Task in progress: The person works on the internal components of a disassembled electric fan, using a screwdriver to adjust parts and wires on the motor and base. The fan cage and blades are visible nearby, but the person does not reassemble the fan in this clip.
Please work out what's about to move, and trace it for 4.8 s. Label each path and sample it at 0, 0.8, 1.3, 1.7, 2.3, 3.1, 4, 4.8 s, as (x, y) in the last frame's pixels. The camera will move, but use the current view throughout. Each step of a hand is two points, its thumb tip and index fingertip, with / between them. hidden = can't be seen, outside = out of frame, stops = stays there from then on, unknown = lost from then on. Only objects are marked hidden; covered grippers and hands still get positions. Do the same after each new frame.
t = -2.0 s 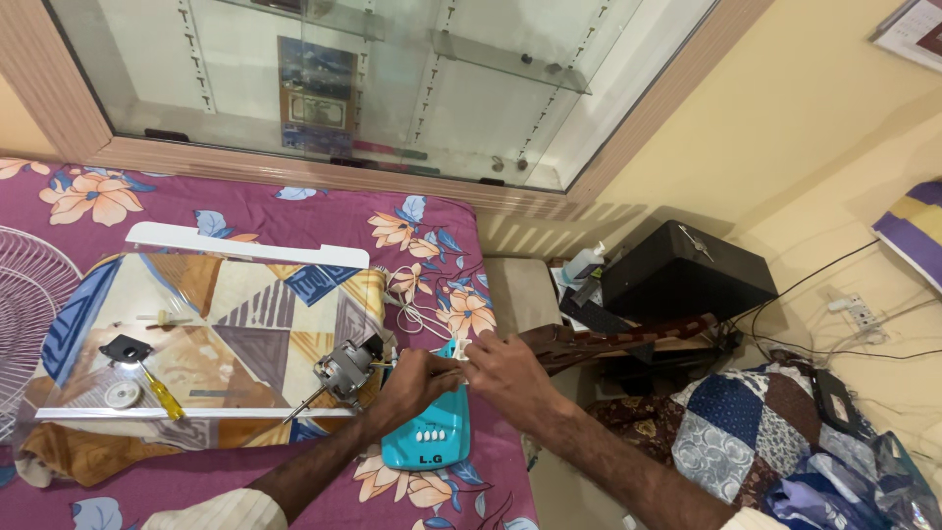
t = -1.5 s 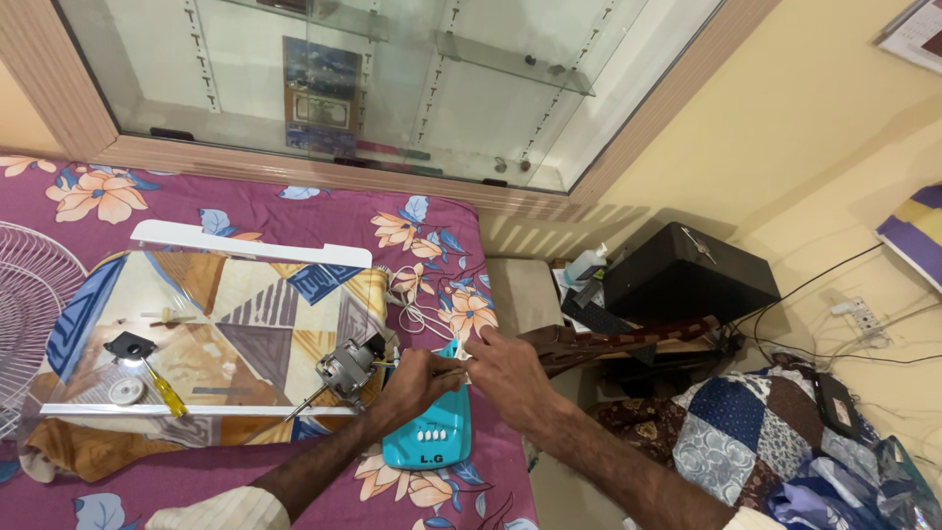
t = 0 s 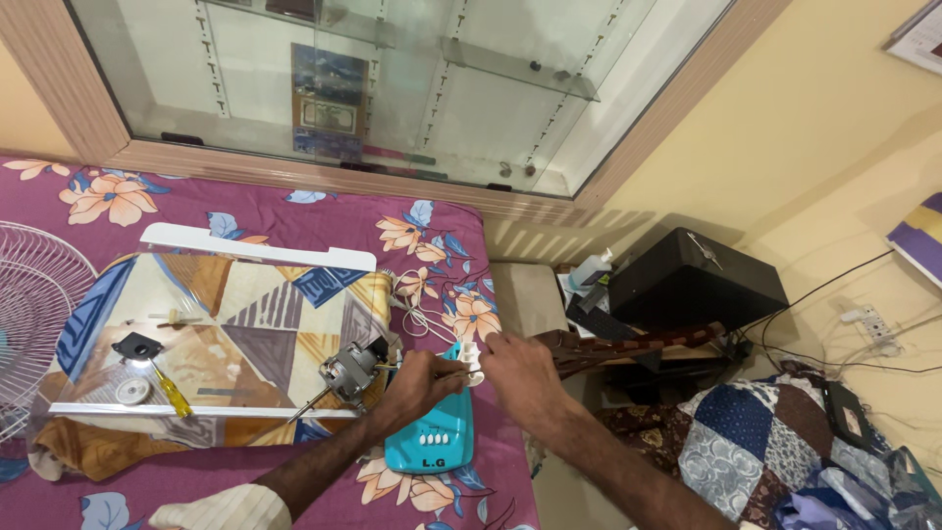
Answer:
small yellow-handled screwdriver: hidden (463, 372) (465, 370) (469, 371) (497, 357) (490, 363) stops
left hand: (464, 379)/(468, 366) (454, 384)/(458, 369) (456, 381)/(459, 371) (458, 379)/(459, 375) (443, 381)/(457, 378) (436, 373)/(437, 371) (433, 370)/(438, 372) (436, 378)/(433, 370)
right hand: (502, 379)/(491, 366) (460, 383)/(466, 372) (457, 380)/(459, 370) (464, 383)/(456, 366) (474, 362)/(474, 359) (465, 373)/(459, 369) (462, 373)/(458, 369) (461, 381)/(456, 375)

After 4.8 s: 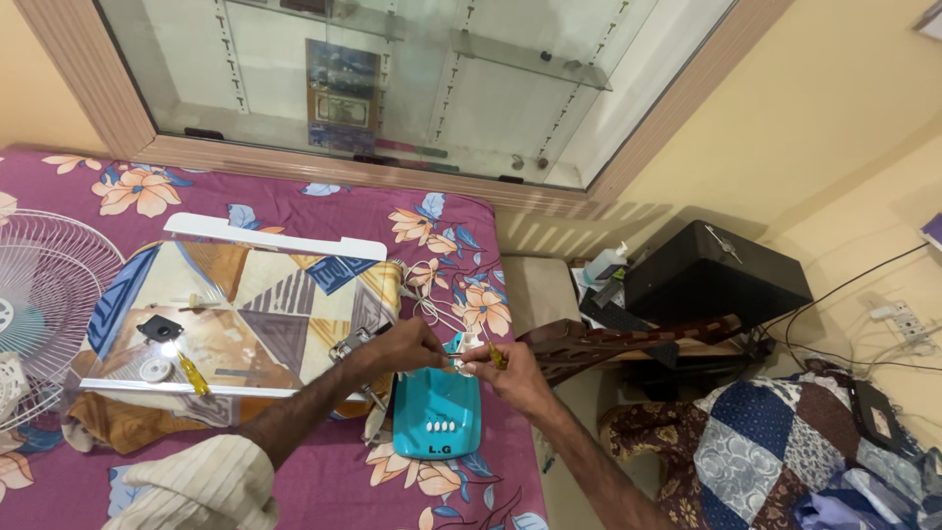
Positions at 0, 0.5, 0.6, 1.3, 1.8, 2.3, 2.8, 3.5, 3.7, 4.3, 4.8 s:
small yellow-handled screwdriver: (495, 355) (492, 358) (490, 359) (511, 342) (513, 332) (510, 326) (511, 327) (501, 359) (492, 362) (487, 365) (473, 366)
left hand: (445, 366)/(443, 359) (449, 364)/(447, 358) (449, 364)/(447, 357) (462, 359)/(468, 354) (457, 346)/(462, 345) (444, 341)/(447, 337) (449, 338)/(450, 334) (445, 363)/(450, 353) stops
right hand: (469, 368)/(464, 363) (471, 368)/(469, 358) (469, 368)/(468, 358) (484, 351)/(481, 348) (485, 338)/(483, 340) (478, 333)/(476, 330) (480, 335)/(478, 331) (475, 364)/(472, 358) (471, 366)/(468, 359) (476, 372)/(469, 360) (483, 379)/(468, 361)

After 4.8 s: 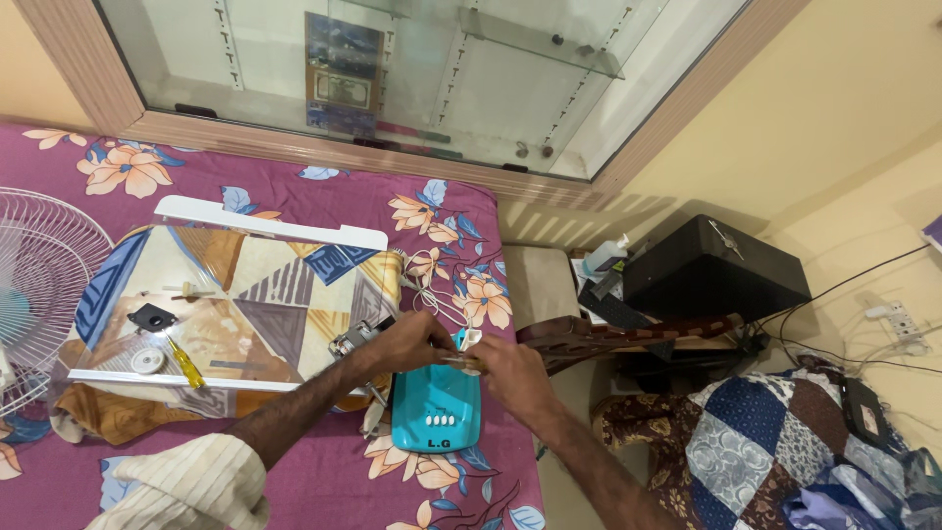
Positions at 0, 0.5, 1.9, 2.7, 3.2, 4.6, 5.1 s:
small yellow-handled screwdriver: (474, 361) (481, 356) (473, 359) (465, 364) (475, 365) (497, 360) (496, 358)
right hand: (484, 374)/(469, 356) (471, 365)/(473, 352) (461, 364)/(480, 370) (464, 370)/(471, 360) (476, 376)/(476, 356) (492, 363)/(495, 359) (489, 363)/(496, 362)

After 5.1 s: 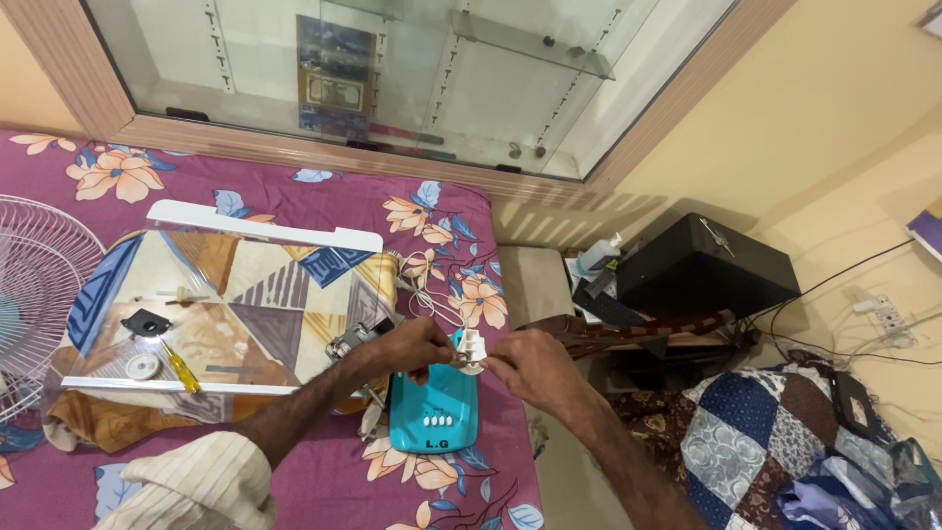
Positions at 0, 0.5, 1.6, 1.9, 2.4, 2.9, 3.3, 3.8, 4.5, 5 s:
right hand: (486, 363)/(493, 362) (486, 363)/(493, 351) (477, 369)/(480, 349) (486, 357)/(476, 347) (482, 366)/(488, 354) (478, 357)/(484, 354) (489, 356)/(479, 346) (494, 370)/(487, 353) stops

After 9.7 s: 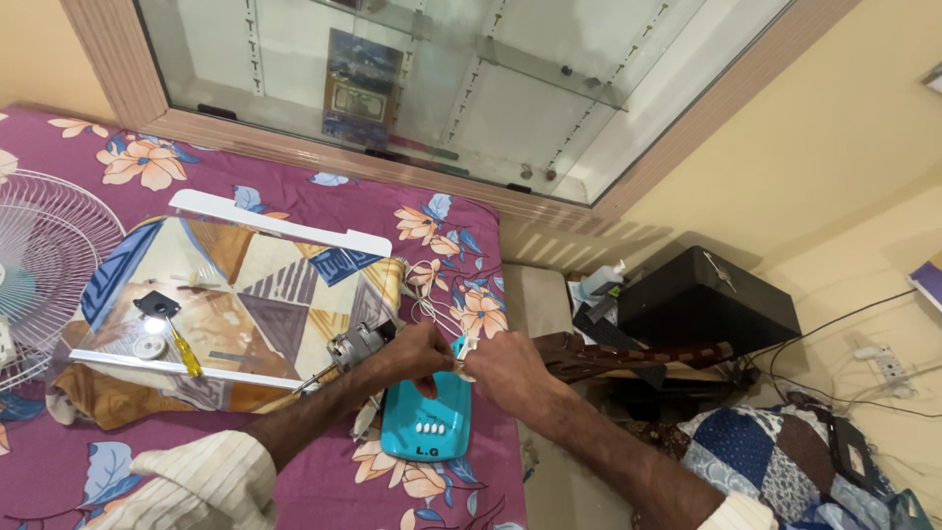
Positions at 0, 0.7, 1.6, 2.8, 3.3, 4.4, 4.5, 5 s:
teal fan base: (430, 411) (430, 411) (430, 411) (430, 408) (432, 407) (470, 383) (477, 382) (456, 364)
grey metal fan motor: (356, 347) (356, 347) (356, 347) (350, 347) (345, 345) (274, 344) (278, 346) (285, 348)
small yellow-handled screwdriver: hidden hidden (510, 335) (487, 351) (451, 331) (426, 307) (425, 306) (425, 285)
left hand: (451, 365)/(447, 370) (450, 364)/(446, 368) (428, 345)/(423, 352) (373, 384)/(334, 311) (352, 366)/(327, 325) (301, 341)/(265, 347) (303, 343)/(278, 358) (310, 350)/(294, 365)
right hand: (484, 382)/(485, 373) (490, 377)/(484, 366) (500, 340)/(513, 357) (433, 380)/(460, 333) (423, 352)/(436, 331) (404, 366)/(424, 315) (403, 364)/(420, 316) (391, 343)/(409, 304)

